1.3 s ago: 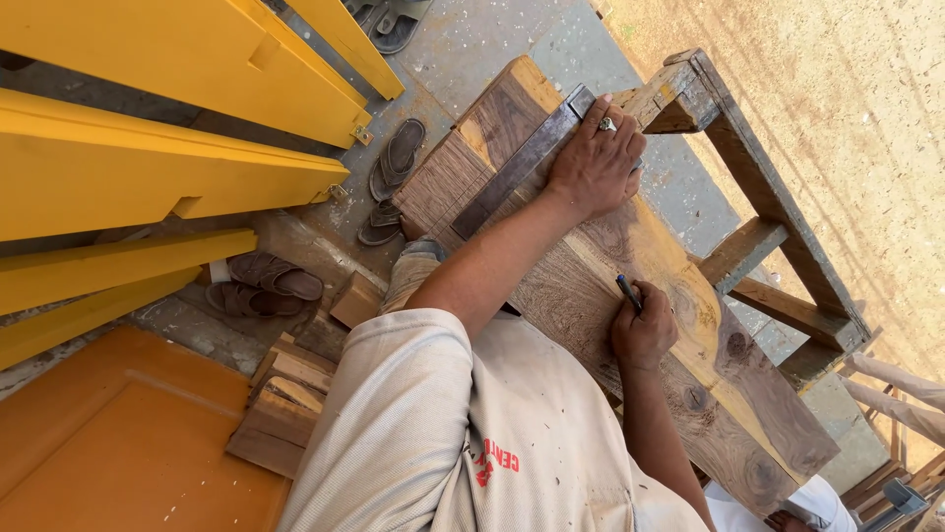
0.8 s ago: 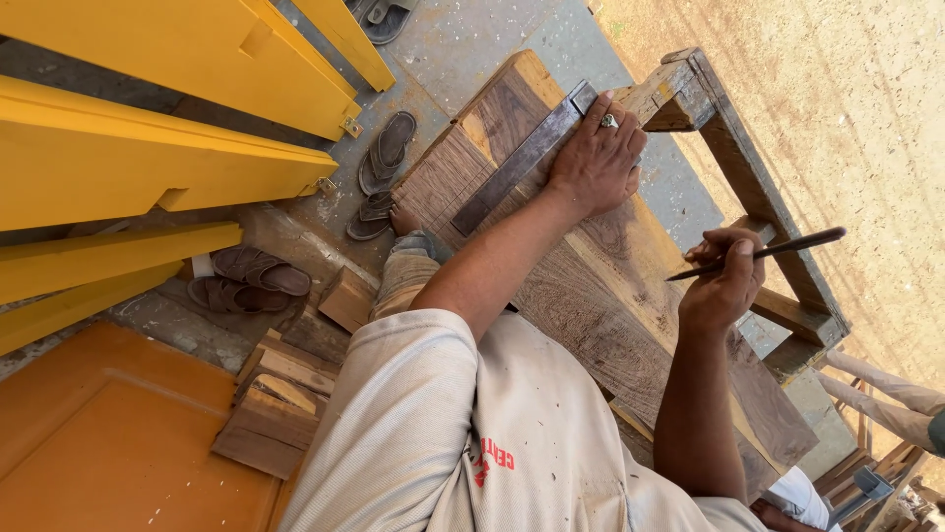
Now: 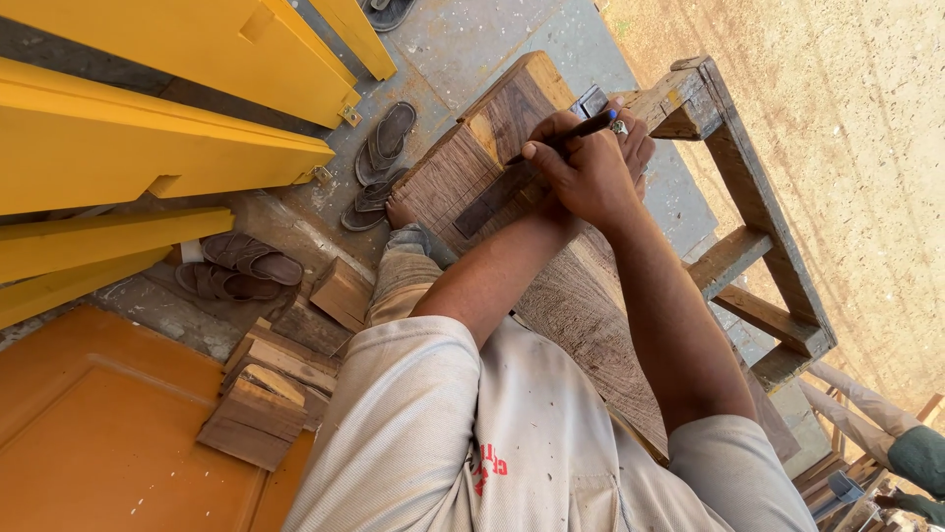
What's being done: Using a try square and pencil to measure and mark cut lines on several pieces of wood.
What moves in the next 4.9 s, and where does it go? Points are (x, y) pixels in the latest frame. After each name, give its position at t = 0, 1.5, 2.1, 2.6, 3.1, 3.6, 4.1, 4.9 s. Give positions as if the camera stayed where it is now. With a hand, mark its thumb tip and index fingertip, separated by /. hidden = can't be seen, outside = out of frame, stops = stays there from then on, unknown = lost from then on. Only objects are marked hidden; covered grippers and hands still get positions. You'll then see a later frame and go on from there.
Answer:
metal try square: (502, 192) (501, 195) (531, 152) (529, 153) (509, 173) (491, 189) (526, 154) (505, 180)
black pen with blue end: (569, 134) (550, 157) (638, 131) (626, 132) (570, 115) (550, 128) (601, 93) (567, 161)
left hand: (632, 169)/(626, 137) (638, 171)/(592, 149) (646, 178)/(645, 137) (641, 181)/(639, 137) (619, 165)/(619, 143) (624, 169)/(636, 133) (644, 166)/(639, 124) (640, 171)/(640, 125)
right hand: (531, 143)/(540, 141) (551, 133)/(551, 141) (592, 128)/(601, 125) (579, 132)/(589, 129) (528, 127)/(539, 129) (506, 149)/(513, 143) (569, 86)/(584, 90) (543, 151)/(551, 151)

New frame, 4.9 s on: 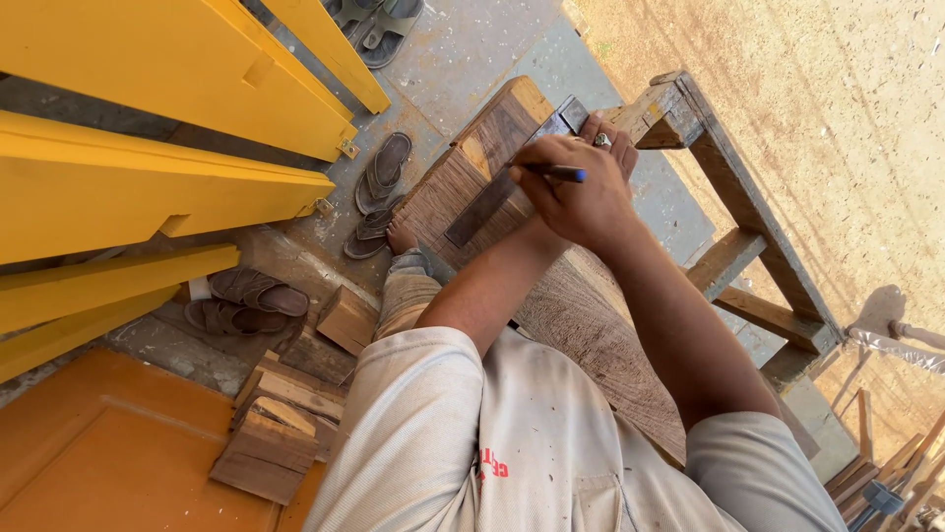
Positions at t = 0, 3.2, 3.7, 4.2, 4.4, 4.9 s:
metal try square: (495, 195) hidden hidden hidden outside outside
black pen with blue end: (549, 171) outside (826, 497) (858, 527) outside outside
dark wooden plank with yellow sapwood streak: (605, 281) (674, 400) (717, 449) (776, 514) stops
right hand: (525, 163)/(533, 163) outside (820, 483)/(852, 486) (853, 511)/(870, 516) outside outside

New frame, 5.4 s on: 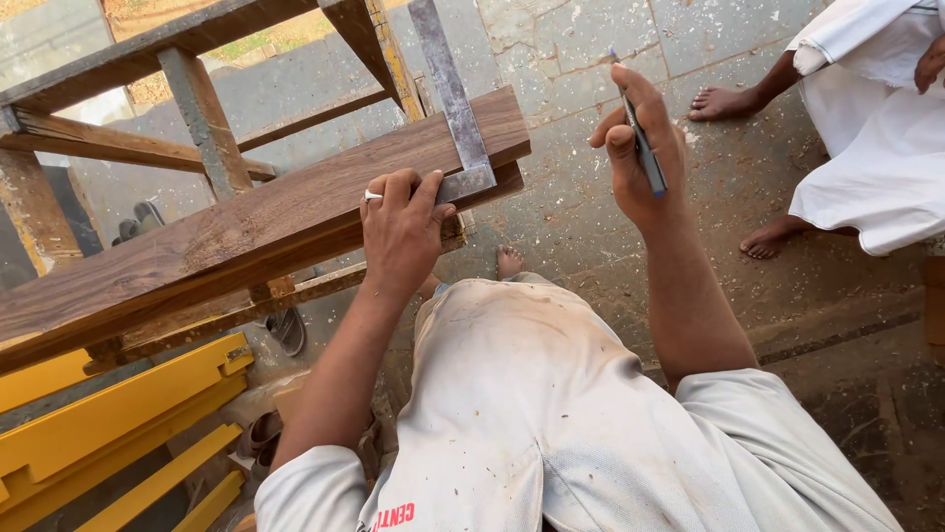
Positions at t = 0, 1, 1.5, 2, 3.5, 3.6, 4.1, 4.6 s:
metal try square: (464, 133) (465, 118) (465, 115) (457, 126) outside outside outside outside
black pen with blue end: (638, 130) (517, 91) (519, 58) (589, 181) outside outside outside outside
left hand: (455, 209)/(437, 177) (456, 202)/(439, 169) (459, 199)/(442, 166) (445, 203)/(427, 173) outside outside outside outside
right hand: (616, 131)/(616, 77) (488, 96)/(485, 84) (492, 87)/(492, 90) (539, 152)/(533, 134) outside outside outside outside

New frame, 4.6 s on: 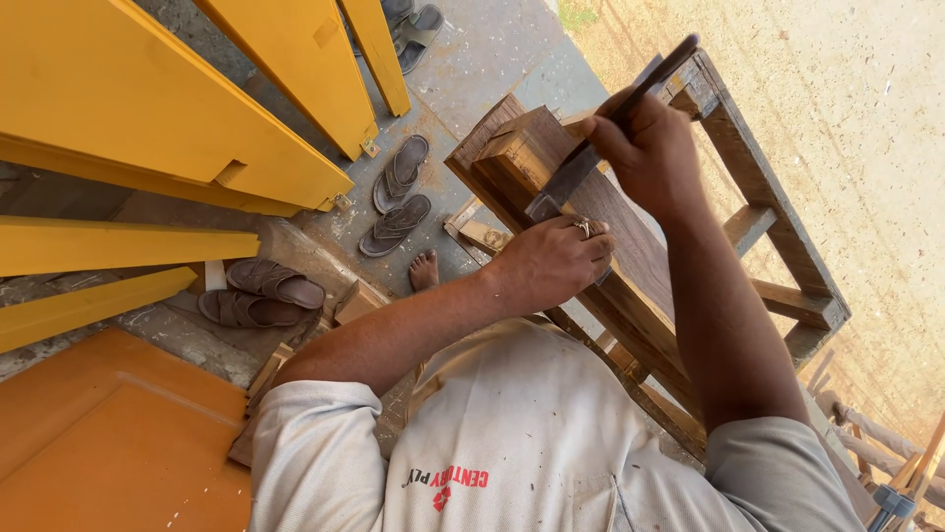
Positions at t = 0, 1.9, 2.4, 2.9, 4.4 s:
metal try square: (569, 174) (837, 516) (844, 474) hidden outside
black pen with blue end: (642, 89) (808, 527) (835, 490) outside outside
dark wooden plank with yellow sapwood streak: (650, 281) (658, 348) (656, 351) (754, 413) (709, 381)
right hand: (585, 128)/(594, 137) (830, 512)/(825, 501) (848, 492)/(841, 495) outside outside

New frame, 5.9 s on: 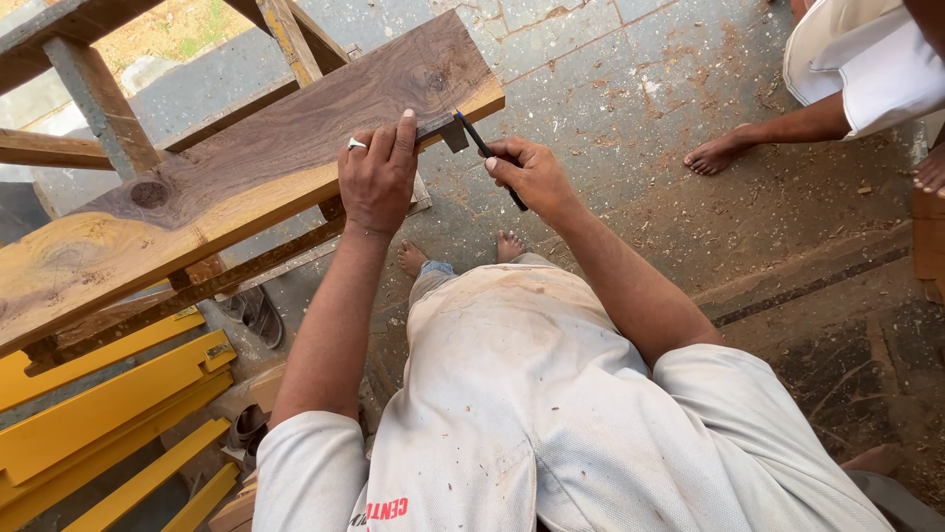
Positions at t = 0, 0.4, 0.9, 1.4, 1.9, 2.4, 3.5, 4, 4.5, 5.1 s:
metal try square: (446, 129) (449, 133) (403, 241) (265, 346) (182, 376) (74, 525) outside outside stops
black pen with blue end: (492, 160) (497, 167) (576, 72) (520, 59) (365, 94) (29, 108) outside stops
dark wooden plank with yellow sapwood streak: (155, 222) (155, 222) (155, 222) (232, 159) (175, 175) (102, 174) stops
left hand: (412, 145)/(407, 114) (415, 145)/(411, 114) (379, 254)/(367, 256) (278, 370)/(264, 376) (205, 396)/(199, 403) (87, 513)/(89, 499) outside outside outside outside
right hand: (490, 164)/(484, 155) (498, 160)/(492, 164) (540, 79)/(543, 81) (479, 52)/(500, 70) (346, 113)/(388, 105) (34, 119)/outside outside outside stops

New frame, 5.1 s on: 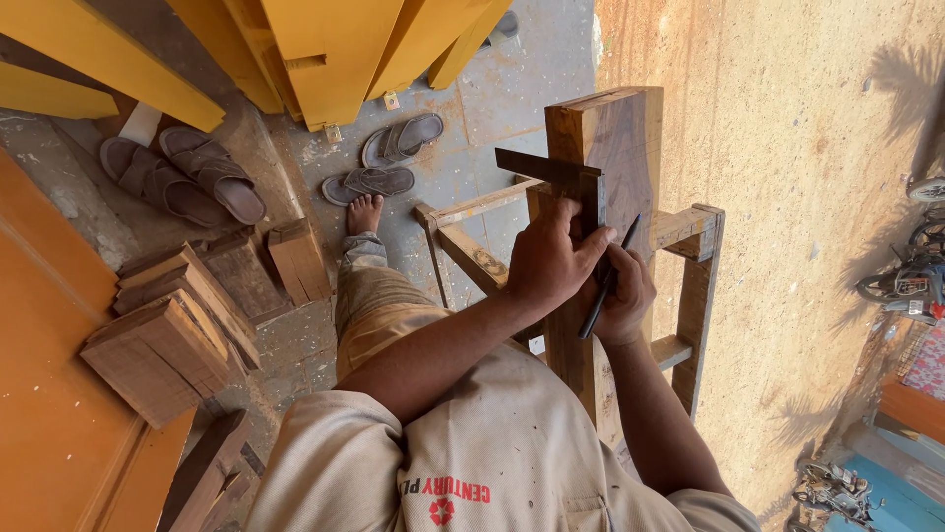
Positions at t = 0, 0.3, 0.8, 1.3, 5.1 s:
metal try square: (569, 174) (566, 173) (540, 172) (545, 175) hidden
black pen with blue end: (610, 276) (703, 196) (517, 145) (532, 135) (685, 500)
dark wooden plank with yellow sapwood streak: (605, 325) (605, 325) (605, 325) (605, 325) (632, 308)
left hand: (613, 234)/(581, 210) (614, 235)/(582, 217) (613, 233)/(582, 213) (613, 234)/(582, 211) (762, 97)/(755, 71)
right hand: (589, 263)/(610, 243) (661, 183)/(654, 167) (524, 164)/(546, 160) (545, 171)/(568, 165) (693, 486)/(692, 505)

